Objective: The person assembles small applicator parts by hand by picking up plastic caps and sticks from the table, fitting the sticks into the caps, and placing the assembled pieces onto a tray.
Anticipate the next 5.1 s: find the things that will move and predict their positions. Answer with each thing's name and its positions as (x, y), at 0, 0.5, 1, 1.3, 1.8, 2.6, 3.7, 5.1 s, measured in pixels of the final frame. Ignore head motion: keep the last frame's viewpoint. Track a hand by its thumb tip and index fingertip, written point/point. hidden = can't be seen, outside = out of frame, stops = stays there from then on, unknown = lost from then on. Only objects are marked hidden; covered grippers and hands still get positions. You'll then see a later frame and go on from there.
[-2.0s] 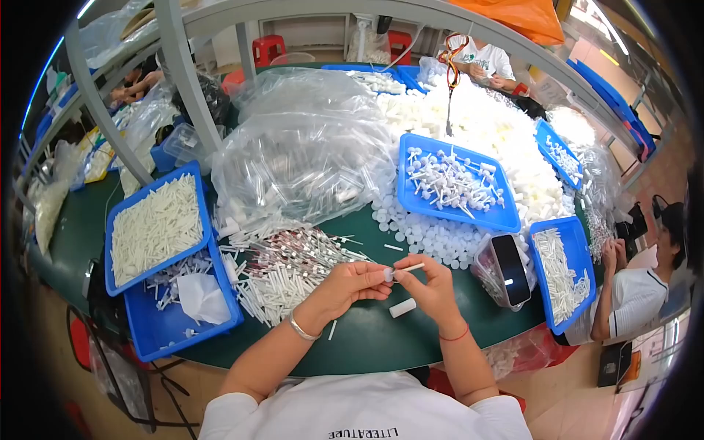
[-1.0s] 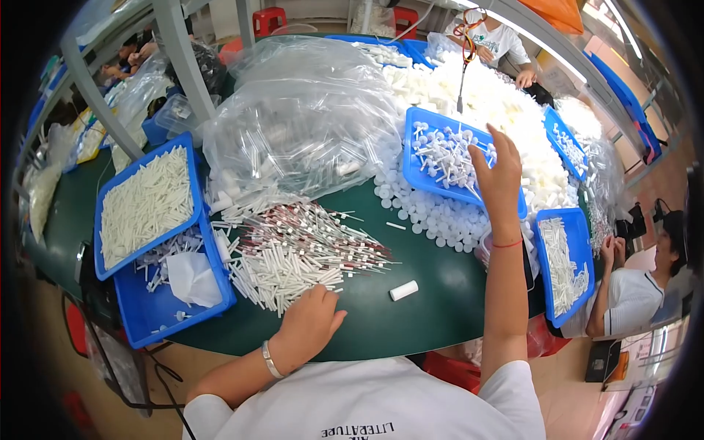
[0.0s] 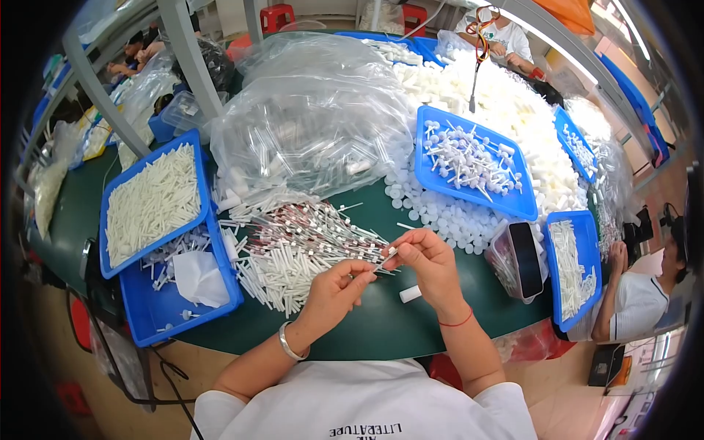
thin applicator pin: (387, 257) (378, 267) (401, 262) (406, 255) (428, 236) (416, 234) (409, 261) hidden
white plastic tube: (357, 275) (359, 272) (383, 264) (388, 258) (422, 239) (435, 242) (426, 268) hidden
translucent round cap: hidden hidden hidden hidden hidden (398, 226) (397, 255) hidden
left hand: (369, 277)/(373, 270) (371, 276)/(371, 269) (394, 270)/(393, 267) (400, 264)/(399, 258) (421, 243)/(413, 230) (392, 228)/(397, 217) (393, 253)/(397, 251) (345, 296)/(348, 290)
right hand: (405, 245)/(399, 244) (390, 268)/(388, 261) (411, 261)/(408, 257) (416, 256)/(413, 252) (436, 233)/(434, 230) (422, 242)/(421, 237) (416, 262)/(417, 256) (350, 209)/(348, 204)

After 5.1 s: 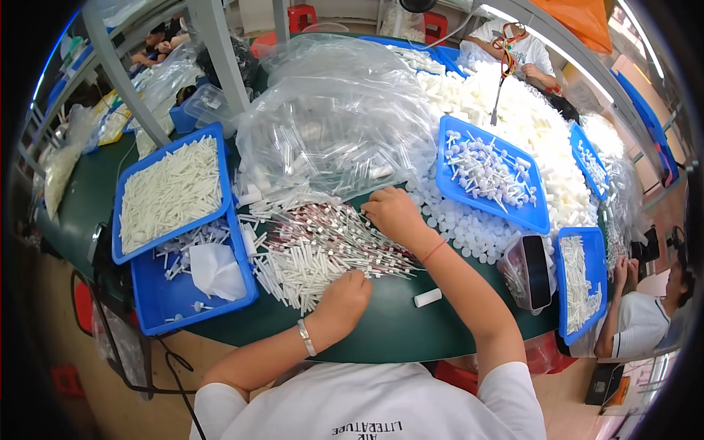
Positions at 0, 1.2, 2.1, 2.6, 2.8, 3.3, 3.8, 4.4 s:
thin applicator pin: hidden (424, 254) (418, 260) (415, 259) (439, 244) (441, 233) (431, 237) (427, 249)
white plastic tube: hidden hidden (397, 268) (403, 262) (427, 253) (451, 242) (451, 247) (442, 255)
translucent round cap: hidden hidden hidden hidden hidden hidden (418, 229) (419, 247)
left hand: (359, 297)/(362, 291) (364, 282)/(363, 280) (403, 270)/(402, 267) (407, 263)/(404, 256) (422, 243)/(420, 232) (416, 212)/(416, 198) (418, 232)/(420, 219) (418, 247)/(417, 243)
right hand: (369, 212)/(367, 207) (428, 254)/(428, 250) (416, 264)/(416, 259) (417, 264)/(415, 260) (442, 246)/(440, 247) (450, 239)/(444, 237) (442, 244)/(440, 241) (431, 251)/(432, 248)

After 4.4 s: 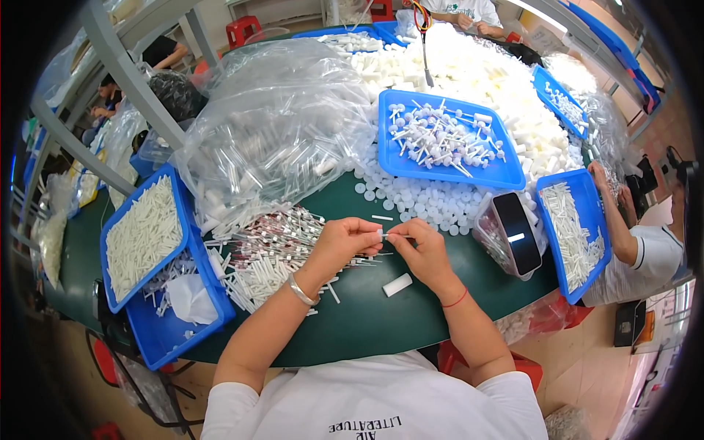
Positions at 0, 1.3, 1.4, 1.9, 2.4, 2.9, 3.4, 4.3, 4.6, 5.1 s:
thin applicator pin: hidden hidden hidden (346, 236) (353, 241) (364, 264) (398, 220) (382, 218) stops
white plastic tube: hidden hidden (342, 284) (328, 265) (336, 266) (352, 268) (388, 230) (407, 223) stops
left hand: (377, 235)/(378, 230) (347, 301)/(346, 295) (342, 292)/(342, 283) (333, 268)/(335, 260) (343, 267)/(345, 259) (354, 271)/(359, 269) (377, 226)/(374, 220) (362, 212)/(368, 202) (361, 215)/(366, 203) (362, 220)/(366, 213)
right hand: (392, 237)/(393, 232) (299, 215)/(312, 215) (303, 215)/(313, 215) (351, 227)/(348, 228) (358, 243)/(358, 240) (369, 262)/(361, 256) (401, 220)/(399, 221) (395, 221)/(393, 220) stops

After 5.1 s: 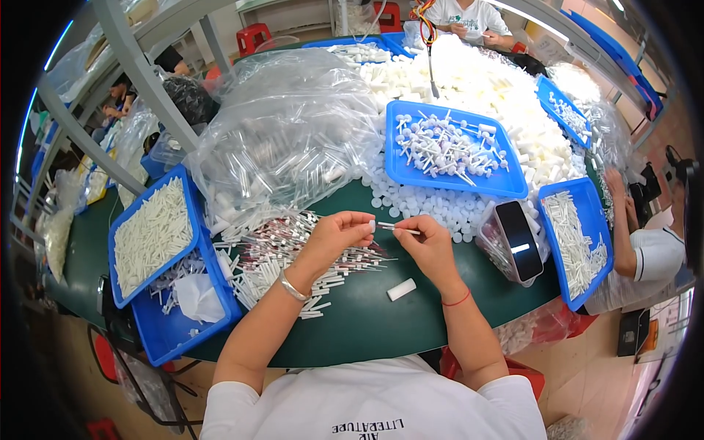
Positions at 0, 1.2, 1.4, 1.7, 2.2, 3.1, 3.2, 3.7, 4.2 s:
white plastic cylinder: (401, 289) (410, 290) (407, 298) (396, 303) stops
thin applicator pin: hidden hidden hidden hidden hidden (383, 248) (383, 247) (371, 256) (388, 248)
white plastic tube: hidden hidden hidden hidden hidden (364, 265) (367, 264) (359, 263) (381, 253)
left hand: (368, 226)/(372, 219) (400, 304)/(403, 291) (396, 309)/(399, 295) (353, 302)/(352, 288) (328, 288)/(326, 278) (363, 274)/(365, 265) (365, 270)/(370, 259) (365, 264)/(366, 257) (385, 249)/(389, 257)
right hand: (398, 232)/(399, 227) (385, 182)/(385, 175) (327, 210)/(329, 208) (320, 219)/(320, 219) (357, 208)/(357, 205) (401, 233)/(393, 233) (399, 234)/(392, 234) (378, 256)/(376, 251) (394, 248)/(392, 244)

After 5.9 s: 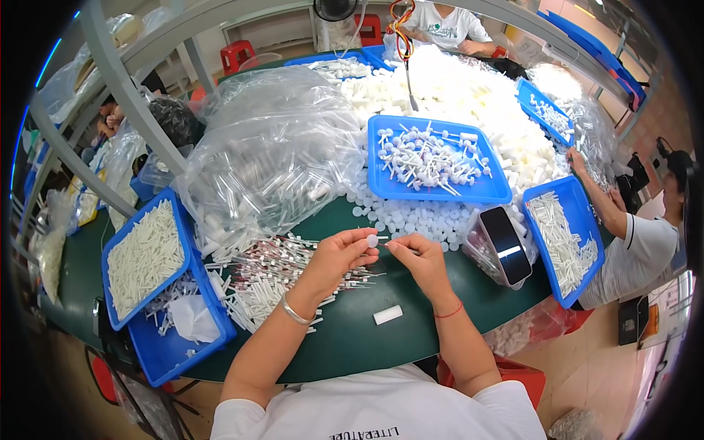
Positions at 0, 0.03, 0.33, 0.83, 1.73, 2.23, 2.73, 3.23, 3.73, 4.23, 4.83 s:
white plastic tube: (406, 250) (406, 250) (408, 252) (397, 257) (389, 257) hidden hidden hidden hidden hidden hidden
translucent round cap: (372, 240) (372, 240) (372, 244) (374, 256) (371, 255) hidden hidden hidden hidden hidden hidden
left hand: (367, 241)/(374, 232) (367, 241)/(374, 233) (369, 244)/(373, 236) (369, 252)/(374, 251) (372, 263)/(366, 241) (323, 331)/(322, 320) (322, 324)/(322, 317) (318, 294)/(316, 291) (326, 264)/(327, 260) (322, 270)/(322, 266) (322, 274)/(323, 269)
right hand: (393, 246)/(392, 246) (393, 246)/(391, 245) (391, 249)/(392, 247) (385, 256)/(387, 253) (381, 255)/(378, 254) (371, 234)/(384, 236) (374, 235)/(380, 236) (348, 266)/(348, 260) (355, 267)/(352, 261) (354, 269)/(352, 266) (352, 273)/(353, 272)

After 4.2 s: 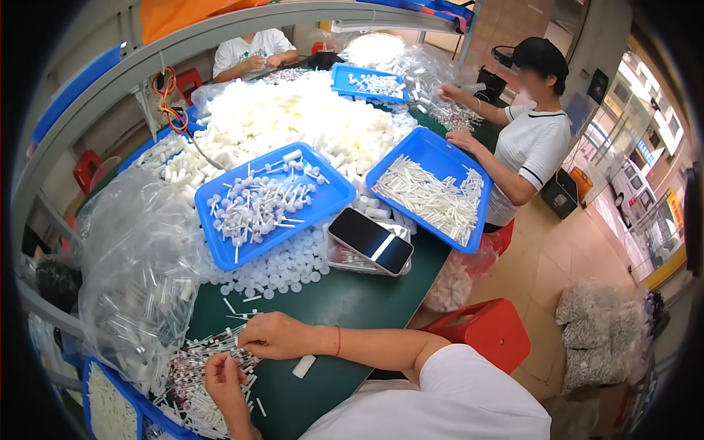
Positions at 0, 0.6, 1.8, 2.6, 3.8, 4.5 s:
thin applicator pin: (238, 342) (238, 344) (259, 321) (247, 302) (257, 312) hidden
white plastic tube: hidden hidden (250, 327) (266, 287) (266, 300) (253, 232)
translucent round cap: hidden hidden hidden (236, 306) (252, 318) (259, 234)
left hand: (230, 358)/(227, 354) (233, 360)/(231, 356) (226, 310)/(222, 307) (233, 310)/(232, 297) (250, 322)/(250, 312) (318, 364)/(304, 350)
right hand: (250, 345)/(246, 343) (251, 350)/(251, 347) (263, 321)/(260, 316) (259, 298)/(252, 292) (258, 312)/(257, 309) (237, 239)/(238, 227)

